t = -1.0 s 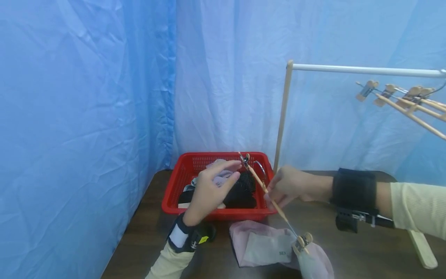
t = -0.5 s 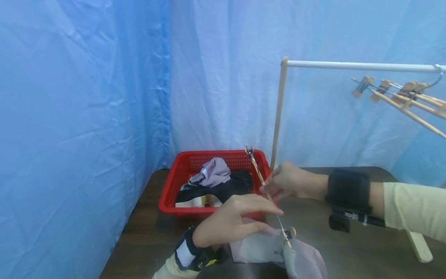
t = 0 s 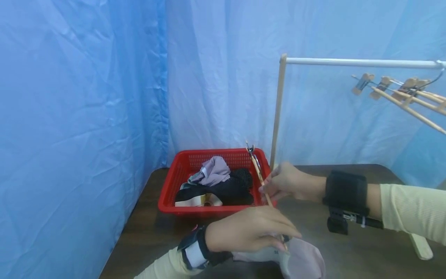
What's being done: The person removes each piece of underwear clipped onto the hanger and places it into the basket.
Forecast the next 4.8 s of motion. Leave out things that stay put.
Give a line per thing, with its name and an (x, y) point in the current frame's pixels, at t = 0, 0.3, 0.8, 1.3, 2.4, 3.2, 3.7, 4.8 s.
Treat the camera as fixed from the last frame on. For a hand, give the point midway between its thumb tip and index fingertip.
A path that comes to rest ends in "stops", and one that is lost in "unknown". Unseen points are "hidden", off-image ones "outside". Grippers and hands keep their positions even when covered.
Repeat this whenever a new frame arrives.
left hand: (290, 241) (289, 244) (282, 246) (281, 244) (283, 233) (284, 230) (286, 230) (297, 234)

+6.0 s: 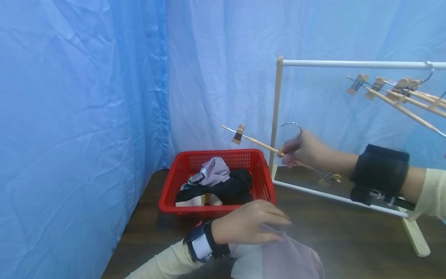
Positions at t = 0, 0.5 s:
wooden clip hanger: (284, 154) (306, 127)
right hand: (278, 157) (299, 135)

